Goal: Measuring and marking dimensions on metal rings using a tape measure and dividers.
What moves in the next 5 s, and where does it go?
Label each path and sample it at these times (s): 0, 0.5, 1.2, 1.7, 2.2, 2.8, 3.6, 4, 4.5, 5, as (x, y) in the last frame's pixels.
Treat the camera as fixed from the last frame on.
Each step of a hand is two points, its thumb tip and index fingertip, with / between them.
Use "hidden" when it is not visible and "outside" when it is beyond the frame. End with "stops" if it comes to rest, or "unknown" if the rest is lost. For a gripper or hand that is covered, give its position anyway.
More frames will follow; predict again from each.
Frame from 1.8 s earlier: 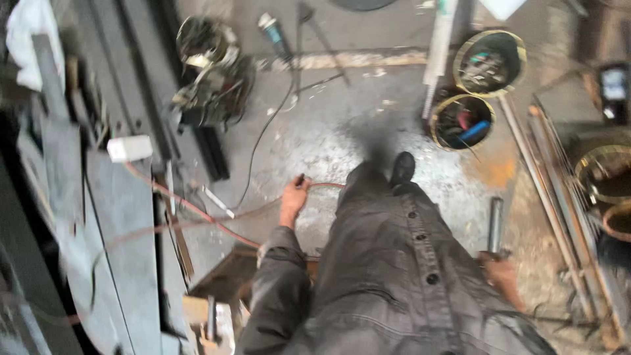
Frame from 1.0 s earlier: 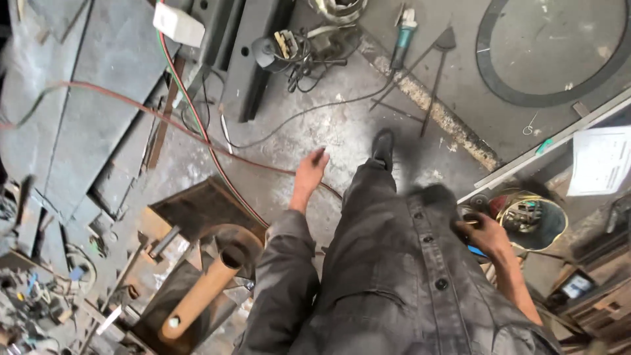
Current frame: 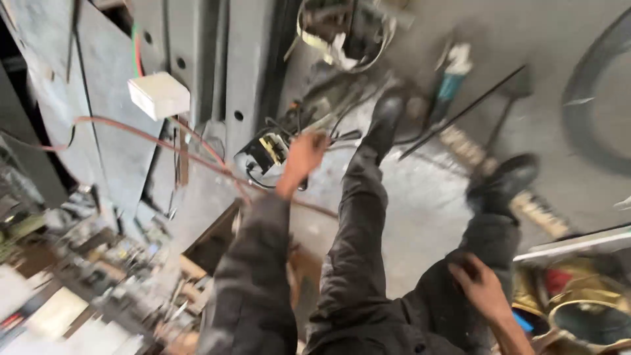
metal dividers: hidden hidden hidden hidden (388, 134) (471, 177) (398, 187) (369, 166) (389, 142) (468, 265)
left hand: (327, 143)/(324, 135) (314, 9)/outside (323, 28)/(316, 27) (330, 28)/(321, 26) (380, 140)/(380, 141) (477, 167)/(474, 168) (400, 173)/(396, 179) (362, 146)/(363, 151) (401, 149)/(393, 158) (484, 259)/(471, 266)
right hand: (447, 280)/(451, 269) (391, 190)/(390, 191) (410, 193)/(409, 195) (408, 187)/(406, 190) (414, 107)/(406, 109) (470, 176)/(461, 187) (407, 184)/(402, 193) (360, 179)/(365, 181) (393, 194)/(398, 197) (485, 307)/(483, 306)

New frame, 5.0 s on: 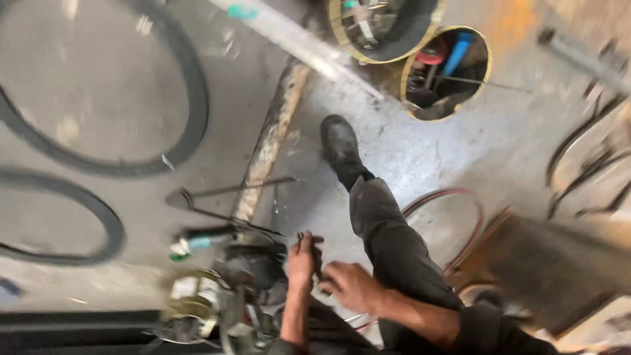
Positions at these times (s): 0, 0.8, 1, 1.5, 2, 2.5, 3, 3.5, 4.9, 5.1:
metal dividers: (314, 254) (282, 171) (273, 147) (245, 73) (205, 58) (290, 46) (228, 51) (225, 46) (197, 27) (205, 37)
needle-nose pliers: hidden hidden hidden hidden (388, 29) (326, 62) (269, 91) (266, 67) (215, 60) (218, 65)
left hand: (309, 235)/(323, 244) (245, 315)/(242, 314) (222, 349)/(221, 348) (254, 85)/(256, 78) (217, 61)/(222, 53) (300, 57)/(306, 39) (244, 60)/(253, 66) (212, 21)/(238, 45) (174, 6)/(208, 19) (185, 14)/(214, 36)
right hand: (320, 289)/(327, 281) (277, 292)/(278, 273) (262, 287)/(258, 271) (362, 29)/(367, 32) (381, 38)/(393, 37) unknown

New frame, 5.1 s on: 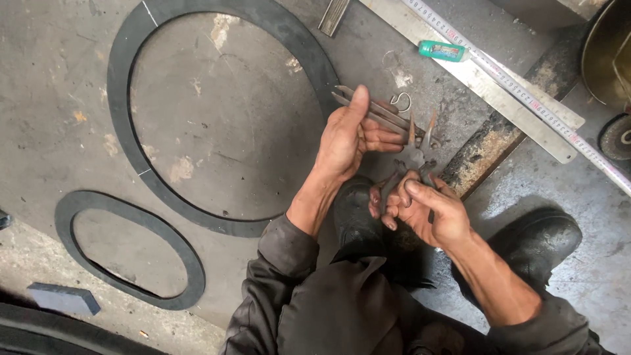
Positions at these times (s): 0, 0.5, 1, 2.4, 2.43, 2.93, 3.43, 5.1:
metal dividers: (383, 115) (340, 133) (353, 139) (391, 172) (391, 172) (385, 165) (391, 182) (294, 113)
needle-nose pliers: (413, 161) (389, 172) (375, 192) (407, 155) (406, 155) (413, 156) (426, 164) (414, 166)
left hand: (355, 89)/(394, 109) (350, 110)/(401, 137) (331, 115)/(381, 145) (388, 156)/(394, 168) (387, 155)/(393, 166) (376, 140)/(385, 153) (390, 171)/(397, 164) (298, 89)/(298, 106)
right hand: (415, 180)/(409, 202) (388, 189)/(386, 210) (378, 198)/(370, 217) (414, 141)/(408, 148) (415, 140)/(409, 147) (417, 124)/(414, 126) (410, 147)/(413, 143) unknown

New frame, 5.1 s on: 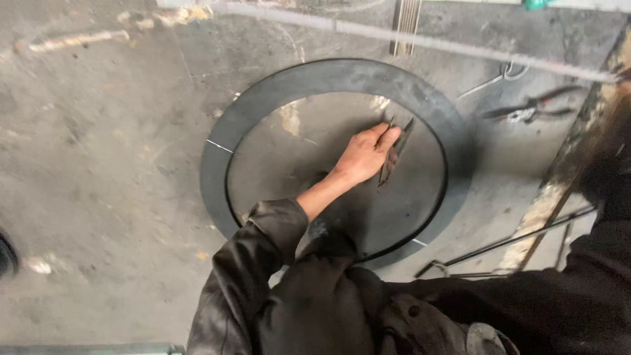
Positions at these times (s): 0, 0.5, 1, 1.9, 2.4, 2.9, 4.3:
metal dividers: (393, 153) (371, 158) stops
white tape measure: hidden (366, 77) (406, 103) (397, 97) (410, 104) stops
left hand: (394, 133)/(394, 143) (355, 151)/(351, 120) (359, 90)/(360, 79) (370, 87)/(369, 80) stops

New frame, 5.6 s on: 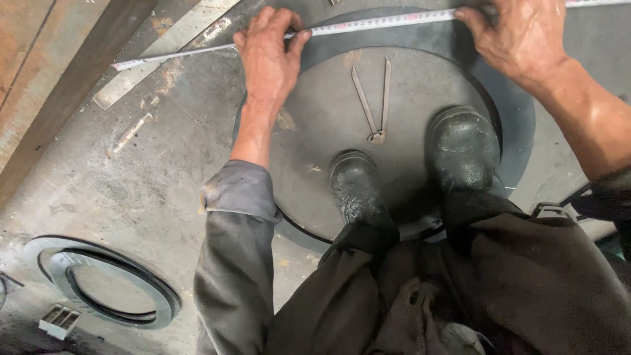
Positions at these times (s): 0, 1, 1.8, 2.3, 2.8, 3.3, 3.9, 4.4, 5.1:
white tape measure: (370, 24) (364, 24) (361, 24) (358, 22) (353, 21) (353, 23) (356, 21) stops
left hand: (310, 35)/(302, 29) (300, 34)/(292, 34) (299, 34)/(291, 35) (296, 32)/(287, 30) (295, 30)/(287, 23) (298, 33)/(288, 24) (302, 30)/(294, 19) (331, 28)/(317, 13) (336, 27)/(316, 9)
right hand: (468, 19)/(480, 7) (452, 17)/(472, 17) (450, 15)/(467, 13) (455, 14)/(462, 7) (462, 13)/(473, 7) (464, 16)/(473, 10) (459, 13)/(465, 6) stops

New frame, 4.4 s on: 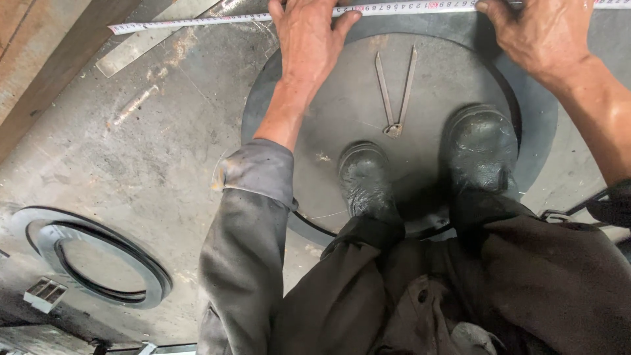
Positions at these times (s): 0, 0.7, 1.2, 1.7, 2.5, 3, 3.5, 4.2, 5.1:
white tape measure: (385, 9) (389, 9) (399, 9) stops

